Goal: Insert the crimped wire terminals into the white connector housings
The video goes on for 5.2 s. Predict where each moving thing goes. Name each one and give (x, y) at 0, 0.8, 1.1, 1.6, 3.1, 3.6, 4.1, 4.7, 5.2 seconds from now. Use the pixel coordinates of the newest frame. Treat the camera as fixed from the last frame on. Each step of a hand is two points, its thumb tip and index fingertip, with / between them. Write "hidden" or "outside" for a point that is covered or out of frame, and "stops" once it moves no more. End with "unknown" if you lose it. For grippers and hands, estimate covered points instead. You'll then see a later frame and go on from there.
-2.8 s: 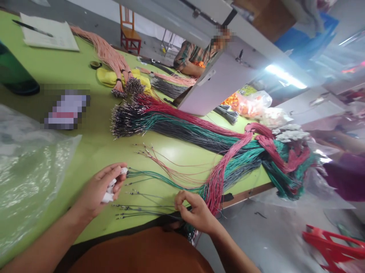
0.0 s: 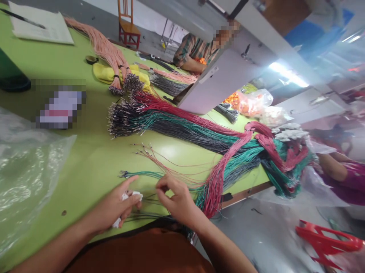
white connector housing: (137, 196) (136, 192) (135, 193) (136, 193) (136, 194) (136, 194) (225, 252) (136, 265) hidden
white connector housing: hidden hidden hidden hidden hidden hidden (121, 191) (126, 181) (135, 192)
green crimped wire: (154, 194) (147, 193) (144, 193) (143, 194) (153, 203) hidden hidden hidden hidden
dark gray crimped wire: hidden hidden hidden hidden hidden hidden (155, 205) (155, 205) (149, 189)
left hand: (141, 193)/(138, 177) (140, 190)/(139, 188) (139, 190)/(139, 188) (140, 192)/(140, 191) (140, 191)/(141, 191) (141, 192)/(140, 191) (135, 186)/(135, 181) (131, 184)/(134, 176) (139, 190)/(139, 187)
right hand: (159, 188)/(155, 192) (152, 190)/(150, 196) (148, 190)/(147, 198) (147, 186)/(146, 195) (154, 188)/(154, 196) (148, 190)/(149, 199) (202, 204)/(196, 223) (170, 234)/(168, 237) (154, 188)/(151, 191)

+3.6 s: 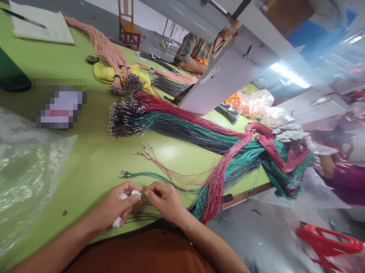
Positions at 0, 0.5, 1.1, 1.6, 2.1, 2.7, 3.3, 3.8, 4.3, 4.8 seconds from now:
white connector housing: (136, 194) (226, 254) (136, 265) hidden hidden hidden hidden hidden hidden hidden
white connector housing: hidden (121, 191) (126, 181) (135, 192) (136, 193) (136, 194) (136, 193) (137, 196) (135, 192) (136, 193)
dark gray crimped wire: hidden (156, 206) (156, 206) (150, 189) (145, 193) (157, 202) (156, 204) (154, 206) (152, 204) hidden
green crimped wire: hidden hidden hidden hidden hidden (151, 174) (154, 176) (149, 187) (149, 192) (147, 196)
left hand: (141, 192)/(140, 191) (136, 186)/(136, 182) (132, 185)/(134, 176) (139, 190)/(140, 188) (142, 191)/(142, 190) (140, 191)/(142, 188) (140, 190)/(139, 177) (141, 193)/(141, 192) (139, 189)/(139, 188) (139, 189)/(139, 189)
right hand: (149, 190)/(149, 199) (203, 206)/(197, 224) (171, 235)/(168, 238) (155, 188)/(151, 192) (148, 193)/(145, 199) (161, 178)/(159, 180) (165, 179)/(162, 183) (151, 188)/(149, 191) (154, 189)/(153, 196) (152, 192)/(153, 201)

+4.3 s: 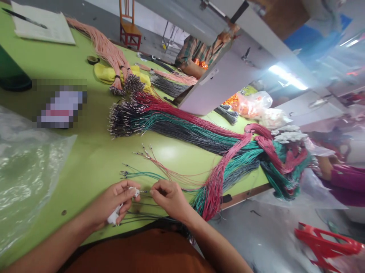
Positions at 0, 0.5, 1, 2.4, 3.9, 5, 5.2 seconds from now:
green crimped wire: (148, 192) (147, 196) (146, 197) (144, 194) (154, 204) (152, 201) (146, 199)
red crimped wire: hidden hidden hidden hidden (162, 167) (148, 189) (144, 191)
right hand: (153, 189)/(152, 196) (152, 192)/(152, 201) (152, 194)/(154, 204) (146, 193)/(148, 197) (170, 174)/(167, 177) (153, 185)/(150, 190) (149, 188)/(147, 195)

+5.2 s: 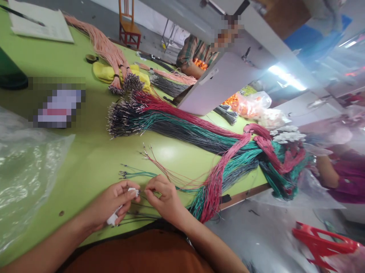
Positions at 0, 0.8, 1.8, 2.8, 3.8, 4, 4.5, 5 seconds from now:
white connector housing: hidden (125, 185) (134, 190) (136, 192) stops
white connector housing: hidden (116, 181) (125, 196) hidden hidden hidden hidden hidden
dark gray crimped wire: hidden (146, 202) (147, 189) (142, 193) (149, 199) (149, 199) hidden hidden
green crimped wire: hidden hidden hidden hidden (147, 185) (148, 188) (145, 191) (144, 193)
left hand: (139, 190)/(139, 190) (123, 183)/(128, 171) (134, 183)/(137, 183) (139, 187)/(140, 189) (136, 185)/(139, 190) (135, 186)/(139, 189) (137, 186)/(139, 188) (138, 188)/(141, 191)
right hand: (148, 188)/(145, 195) (161, 205)/(160, 209) (153, 188)/(149, 190) (143, 192)/(142, 198) (153, 185)/(149, 187) (153, 187)/(149, 190) (151, 190)/(148, 195) (147, 192)/(145, 197)

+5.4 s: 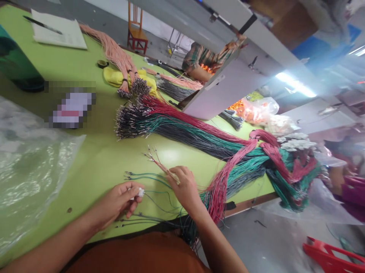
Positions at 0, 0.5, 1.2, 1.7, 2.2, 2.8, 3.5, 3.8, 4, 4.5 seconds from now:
red crimped wire: (163, 167) (176, 160) (166, 166) (159, 178) (150, 188) (147, 191) (151, 189) (150, 189) (149, 190) (147, 193)
right hand: (167, 175)/(166, 176) (188, 165)/(185, 165) (170, 167)/(167, 168) (165, 180)/(161, 181) (154, 188)/(150, 190) (151, 190)/(148, 192) (156, 189)/(153, 193) (156, 189)/(153, 192) (155, 189)/(153, 194) (153, 191)/(150, 199)

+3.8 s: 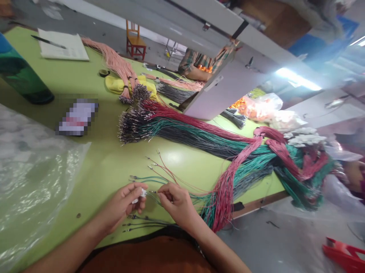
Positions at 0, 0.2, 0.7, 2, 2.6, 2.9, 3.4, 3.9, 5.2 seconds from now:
white connector housing: (143, 193) (144, 193) (144, 196) hidden outside outside hidden hidden hidden
white connector housing: hidden hidden hidden (142, 192) (144, 195) (142, 191) (145, 194) (145, 196) (142, 202)
dark gray crimped wire: hidden hidden hidden (148, 219) (148, 220) (155, 221) (164, 199) (154, 199) (147, 204)
left hand: (144, 187)/(147, 188) (144, 188)/(147, 188) (146, 190)/(148, 190) (146, 191)/(145, 182) (147, 195)/(147, 190) (144, 191)/(145, 187) (147, 194)/(148, 189) (147, 194)/(149, 190) (147, 203)/(143, 197)
right hand: (161, 192)/(158, 196) (160, 193)/(158, 197) (158, 194)/(156, 202) (168, 222)/(166, 224) (154, 227)/(155, 229) (215, 244)/(207, 240) (169, 200)/(169, 202) (161, 200)/(159, 204) (151, 207)/(153, 209)

